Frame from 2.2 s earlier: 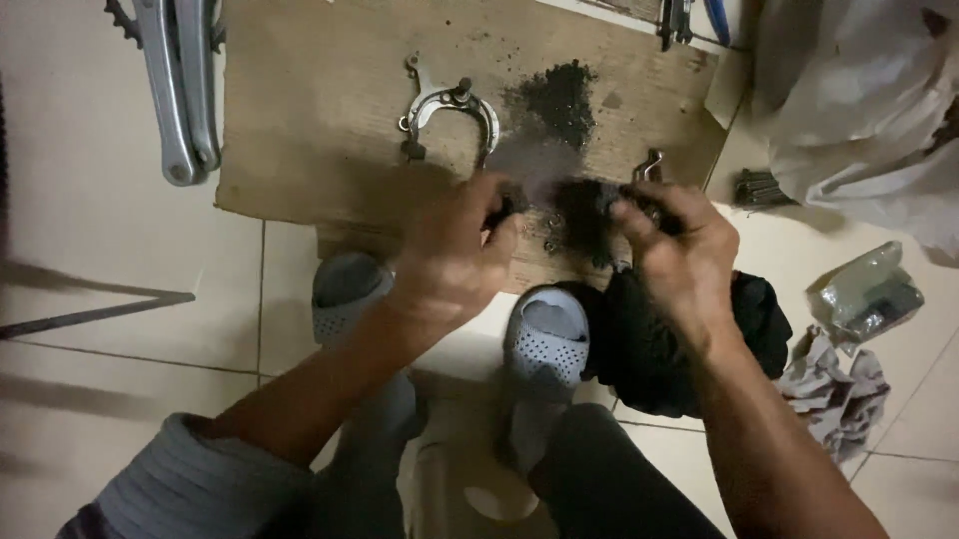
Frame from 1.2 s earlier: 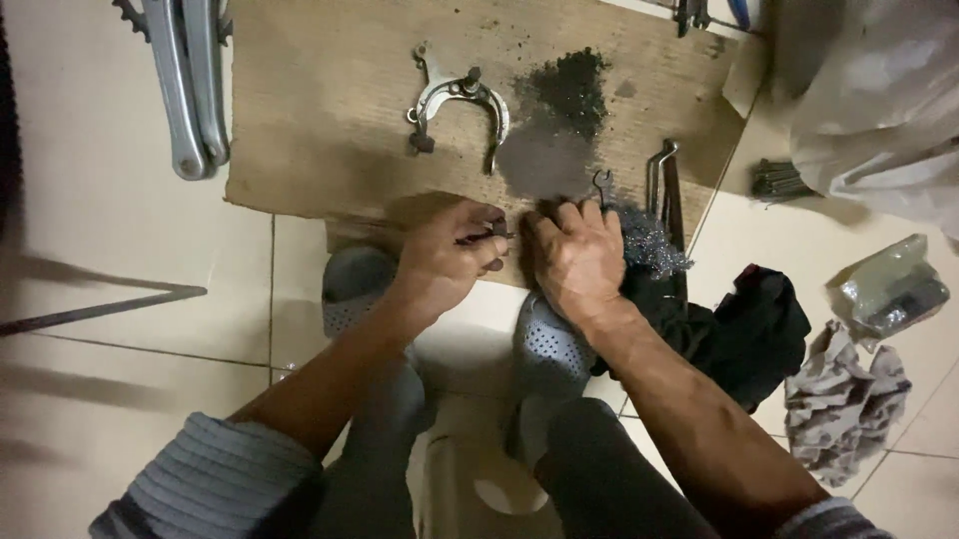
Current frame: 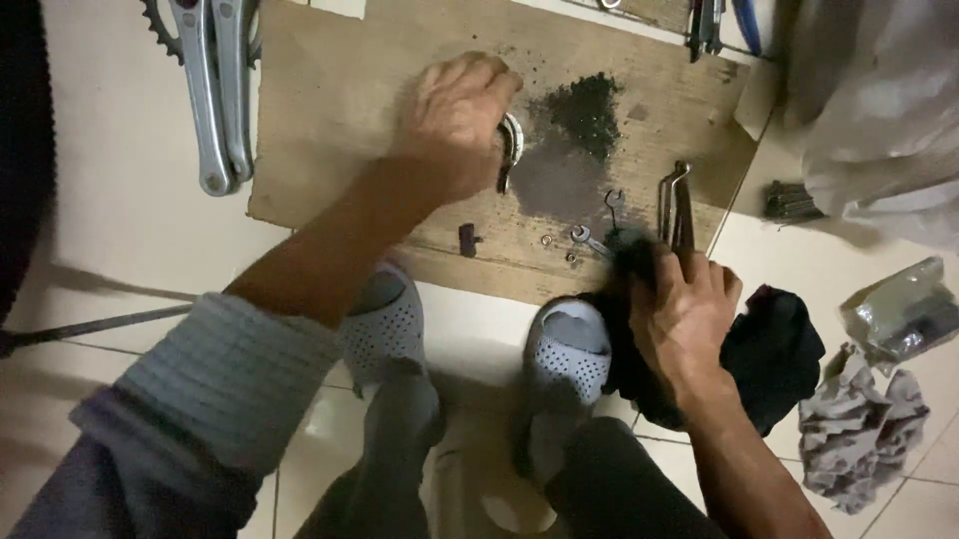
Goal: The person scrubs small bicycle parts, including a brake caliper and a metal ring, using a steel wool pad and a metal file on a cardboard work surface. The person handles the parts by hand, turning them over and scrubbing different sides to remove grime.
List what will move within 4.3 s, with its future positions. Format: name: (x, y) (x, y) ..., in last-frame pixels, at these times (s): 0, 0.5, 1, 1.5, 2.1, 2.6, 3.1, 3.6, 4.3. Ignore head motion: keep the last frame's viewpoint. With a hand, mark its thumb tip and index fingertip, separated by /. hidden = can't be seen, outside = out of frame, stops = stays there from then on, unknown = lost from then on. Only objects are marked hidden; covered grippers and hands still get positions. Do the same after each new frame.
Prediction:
silver brake caliper: (502, 132) (483, 118) (454, 153) (457, 150) (423, 186) (405, 199) stops
black brake pad: (468, 240) (468, 240) (468, 240) (468, 240) hidden hidden hidden (514, 239) (530, 235)
steel wool pad: (635, 255) (645, 252) (636, 250) (622, 247) (666, 258) stops
small silver wrench: (590, 241) (590, 241) (590, 241) (593, 243) (595, 245) (604, 228) (601, 221) stops
left hand: (472, 137)/(516, 82) (478, 102)/(472, 121) (455, 196)/(450, 158) (453, 178)/(460, 167) (474, 240)/(468, 244) (483, 241)/(480, 234) (485, 234)/(483, 231) (536, 260)/(514, 216) (544, 263)/(531, 217)
right hand: (638, 278)/(657, 247) (633, 281)/(657, 241) (622, 269)/(618, 261) (605, 271)/(610, 268) (586, 266)/(602, 260) (566, 272)/(584, 264) (549, 257)/(567, 246) (544, 260)/(549, 249) (549, 243)/(555, 231)

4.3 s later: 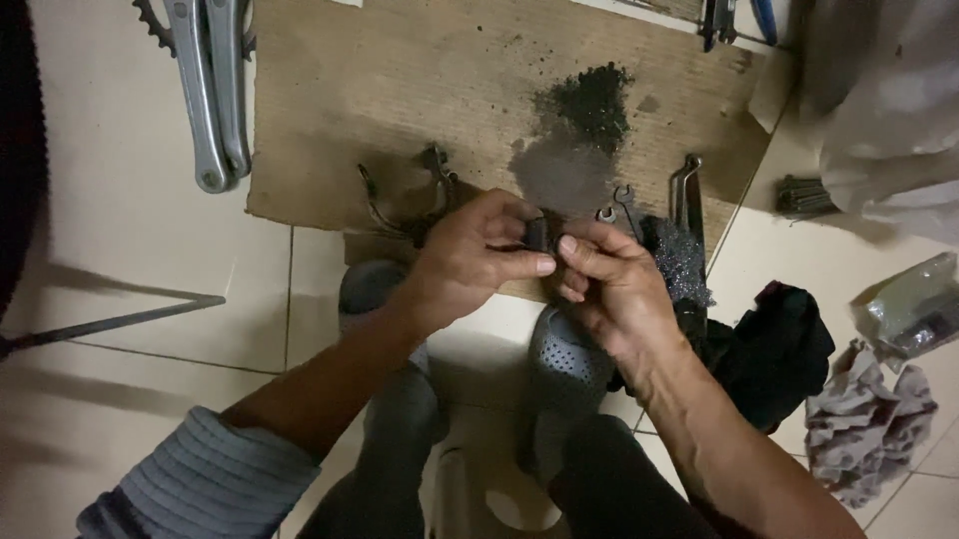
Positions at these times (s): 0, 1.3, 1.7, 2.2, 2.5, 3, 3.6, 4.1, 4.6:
black brake pad: (536, 235) (522, 233) (519, 224) (531, 223) (540, 226) (537, 227) (543, 229) (550, 230) (553, 237)
small metal nut: hidden hidden hidden (582, 238) (574, 234) (562, 238) (563, 242) (570, 244) (571, 252)
left hand: (552, 264)/(538, 216) (526, 244)/(524, 224) (523, 236)/(520, 214) (538, 236)/(537, 207) (554, 240)/(550, 211) (546, 240)/(543, 215) (551, 237)/(542, 214) (555, 243)/(549, 224) (559, 249)/(539, 215)
right hand: (556, 244)/(563, 231) (555, 257)/(573, 240) (580, 261)/(578, 242) (582, 255)/(584, 230) (573, 247)/(575, 223) (561, 251)/(568, 228) (566, 244)/(566, 230) (571, 246)/(574, 227) (572, 261)/(573, 243)

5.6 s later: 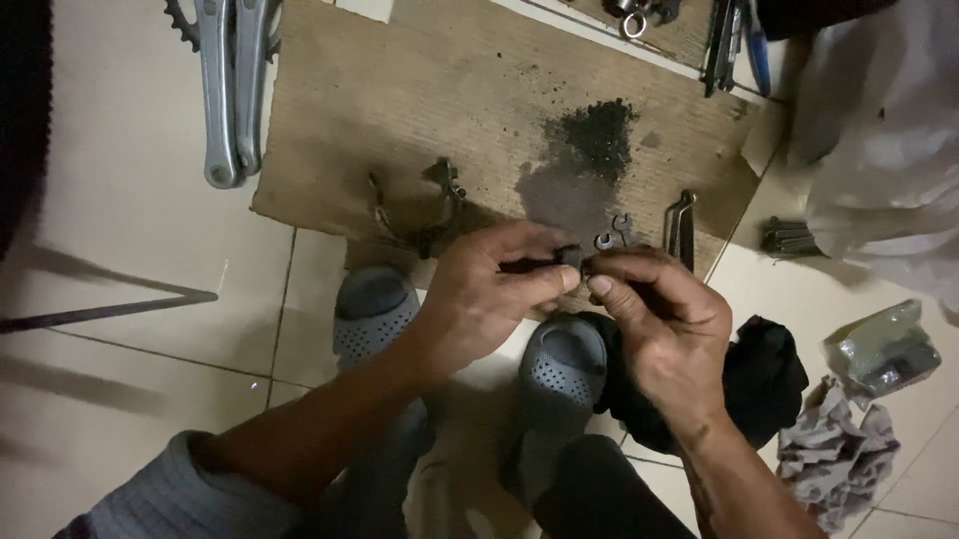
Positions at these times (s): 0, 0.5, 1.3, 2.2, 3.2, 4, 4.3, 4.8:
black brake pad: (569, 259) (570, 259) (572, 259) (573, 257) (571, 258) (582, 252) (583, 253) (603, 258)
left hand: (584, 272)/(573, 242) (577, 269)/(565, 232) (580, 270)/(575, 232) (575, 261)/(562, 229) (577, 268)/(570, 231) (590, 266)/(580, 227) (588, 258)/(580, 223) (606, 271)/(605, 226)
right hand: (591, 276)/(594, 261) (591, 273)/(598, 256) (594, 251)/(577, 275) (586, 272)/(595, 250) (589, 270)/(591, 258) (598, 273)/(607, 252) (590, 282)/(608, 259) (616, 275)/(631, 258)

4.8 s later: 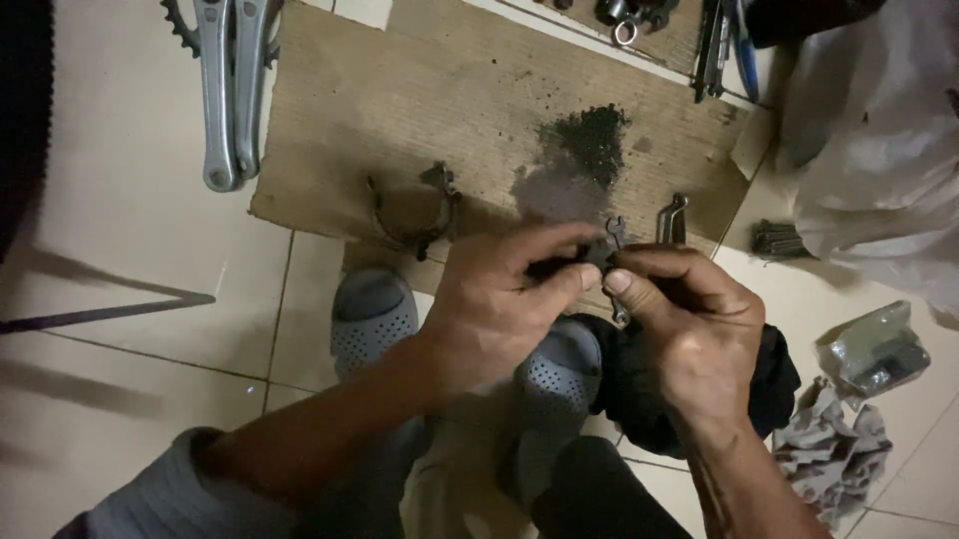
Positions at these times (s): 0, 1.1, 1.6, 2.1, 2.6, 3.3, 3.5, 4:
black brake pad: (595, 256) (591, 260) (581, 260) (586, 271) (575, 260) (576, 263) (572, 261) (447, 112)
left hand: (598, 269)/(597, 225) (590, 267)/(604, 222) (583, 266)/(591, 226) (593, 281)/(601, 241) (573, 275)/(586, 239) (571, 276)/(590, 240) (572, 276)/(579, 238) (447, 118)/(448, 98)
right hand: (608, 274)/(623, 257) (606, 276)/(612, 262) (602, 251)/(587, 270) (609, 246)/(594, 304) (601, 261)/(598, 290) (600, 261)/(581, 278) (595, 257)/(579, 272) (547, 315)/(570, 251)

